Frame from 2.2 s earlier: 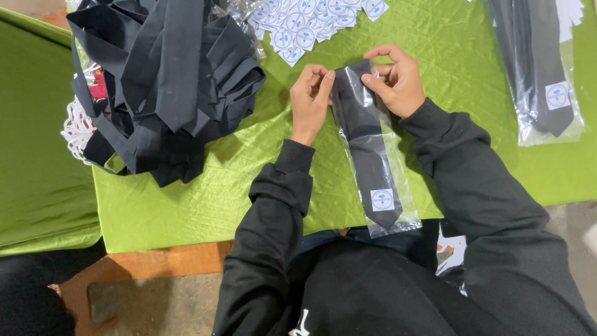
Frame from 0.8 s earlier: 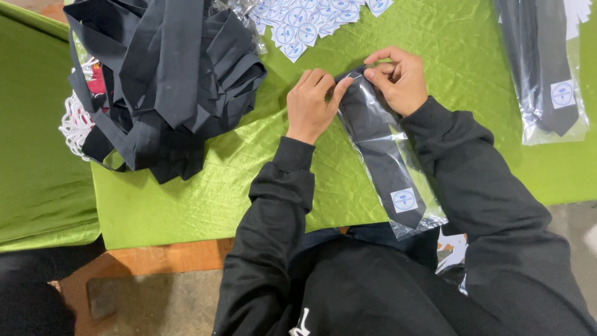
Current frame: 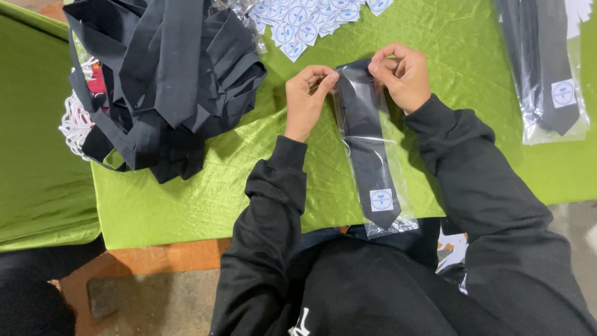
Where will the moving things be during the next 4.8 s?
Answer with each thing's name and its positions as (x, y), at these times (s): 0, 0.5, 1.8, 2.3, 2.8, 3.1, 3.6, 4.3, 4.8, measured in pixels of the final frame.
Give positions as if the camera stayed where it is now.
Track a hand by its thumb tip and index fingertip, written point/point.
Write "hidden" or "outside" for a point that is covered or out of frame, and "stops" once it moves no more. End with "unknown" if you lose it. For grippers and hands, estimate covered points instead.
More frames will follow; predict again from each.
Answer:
dark tie in clear plastic sleeve with logo label: (368, 146) (378, 144) (366, 83) (352, 61) (515, 52) (540, 62) (520, 44) (526, 47) (502, 56)
left hand: (337, 74)/(336, 76) (339, 77)/(342, 86) (356, 93)/(348, 67) (340, 78)/(322, 46) (357, 89)/(350, 60) (361, 111)/(367, 99) outside outside outside
right hand: (368, 64)/(374, 66) (371, 62)/(376, 65) (380, 56)/(391, 20) (374, 66)/(372, 36) (542, 29)/(548, 5) (583, 62)/outside (479, 93)/(497, 67) (503, 79)/(527, 51) (493, 82)/(533, 51)

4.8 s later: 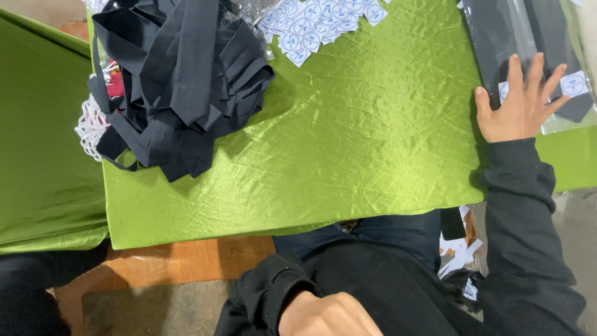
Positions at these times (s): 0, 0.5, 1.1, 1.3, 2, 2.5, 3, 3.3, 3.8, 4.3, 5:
loose dark necktie: (194, 58) (194, 58) (191, 34) (188, 33) (289, 64) (308, 84) (307, 85) (309, 85) (311, 88) (309, 83) (289, 94)
left hand: outside (335, 203)/(346, 195) (201, 80)/(168, 58) (214, 62)/(178, 48) (322, 80)/(322, 81) (312, 79)/(314, 62) (316, 92)/(281, 55) (314, 86)/(304, 72) (326, 91)/(313, 61) (293, 78)/(309, 64) (333, 85)/(326, 64)
right hand: (479, 86)/(512, 59) (429, 87)/(435, 71) (370, 100)/(370, 83) (366, 99)/(365, 83) (343, 99)/(340, 106) (362, 67)/(354, 82) (357, 78)/(357, 77) (379, 65)/(372, 66) (379, 62)/(358, 74) (394, 57)/(377, 62) (365, 77)/(363, 74)

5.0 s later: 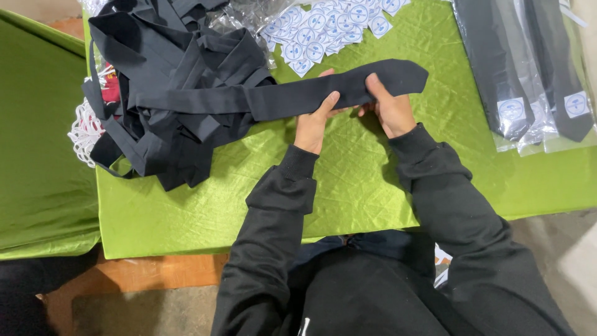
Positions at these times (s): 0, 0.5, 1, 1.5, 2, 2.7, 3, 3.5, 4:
left hand: (337, 90)/(331, 69) (341, 92)/(334, 71) (339, 91)/(331, 73) (343, 94)/(337, 75) (339, 92)/(333, 75) (304, 86)/(307, 76) (285, 88)/(301, 77) (315, 90)/(305, 72) (337, 96)/(332, 77)
right hand: (369, 82)/(366, 80) (365, 85)/(363, 86) (364, 83)/(362, 88) (373, 75)/(370, 80) (363, 81)/(364, 84) (384, 68)/(377, 77) (382, 70)/(380, 69) (402, 67)/(393, 46) (369, 83)/(371, 70)

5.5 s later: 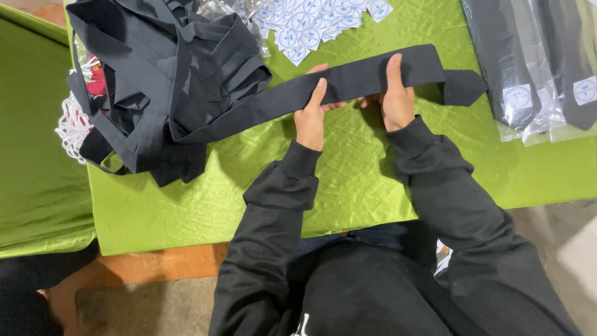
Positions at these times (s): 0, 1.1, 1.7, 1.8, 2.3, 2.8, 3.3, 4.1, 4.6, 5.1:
loose dark necktie: (317, 89) (335, 90) (343, 88) (350, 85) (353, 89) (359, 87) (354, 85) (358, 89) (372, 87) (390, 79)
left hand: (327, 81)/(329, 67) (338, 87)/(335, 69) (334, 85)/(336, 72) (328, 83)/(331, 71) (335, 85)/(334, 72) (330, 83)/(336, 71) (329, 84)/(332, 75) (332, 85)/(335, 74) (327, 83)/(340, 72) (327, 83)/(335, 73)
right hand: (383, 64)/(369, 67) (368, 71)/(363, 71) (362, 77)/(358, 78) (380, 61)/(366, 71) (366, 67)/(361, 85) (347, 83)/(350, 93) (366, 74)/(354, 82) (360, 71)/(354, 88) (352, 83)/(350, 78) (369, 70)/(352, 86)

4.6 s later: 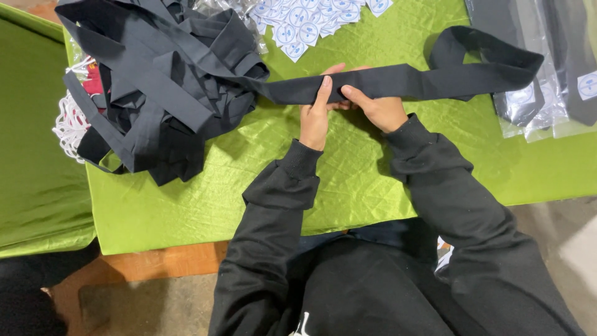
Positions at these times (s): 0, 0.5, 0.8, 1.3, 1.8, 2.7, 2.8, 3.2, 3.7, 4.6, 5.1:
loose dark necktie: (373, 82) (392, 73) (392, 77) (391, 79) (391, 72) (402, 74) (401, 74) (411, 72) (419, 73) (437, 67) (443, 99)
left hand: (328, 78)/(340, 67) (327, 78)/(335, 68) (328, 79)/(335, 67) (319, 78)/(328, 65) (323, 79)/(331, 65) (325, 79)/(340, 86) (329, 82)/(329, 67) (322, 80)/(325, 72) (334, 85)/(335, 76) stops
right hand: (353, 78)/(350, 73) (370, 65)/(353, 81) (357, 74)/(350, 97) (346, 84)/(349, 98) (340, 90)/(345, 97) (358, 72)/(356, 88) (354, 75)/(353, 91) (379, 59)/(361, 80) (356, 74)/(355, 84) (372, 64)/(359, 82) (356, 74)/(350, 92)

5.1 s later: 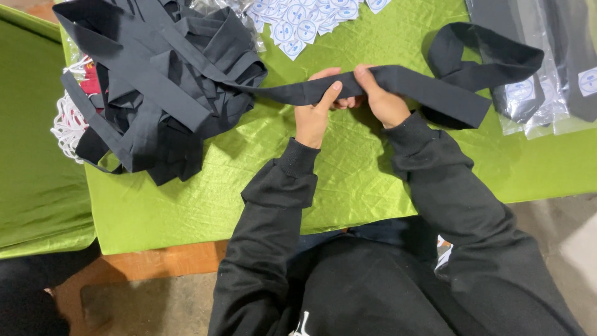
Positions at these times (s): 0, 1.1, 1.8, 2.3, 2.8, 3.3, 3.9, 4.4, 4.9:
loose dark necktie: (443, 96) (458, 80) (458, 93) stops
right hand: (356, 72)/(350, 90) (368, 65)/(357, 79) (354, 71)/(349, 78) (375, 57)/(357, 80) (347, 78)/(346, 83) (368, 60)/(357, 83) (361, 64)/(355, 76) (360, 64)/(354, 78) (343, 80)/(345, 89)

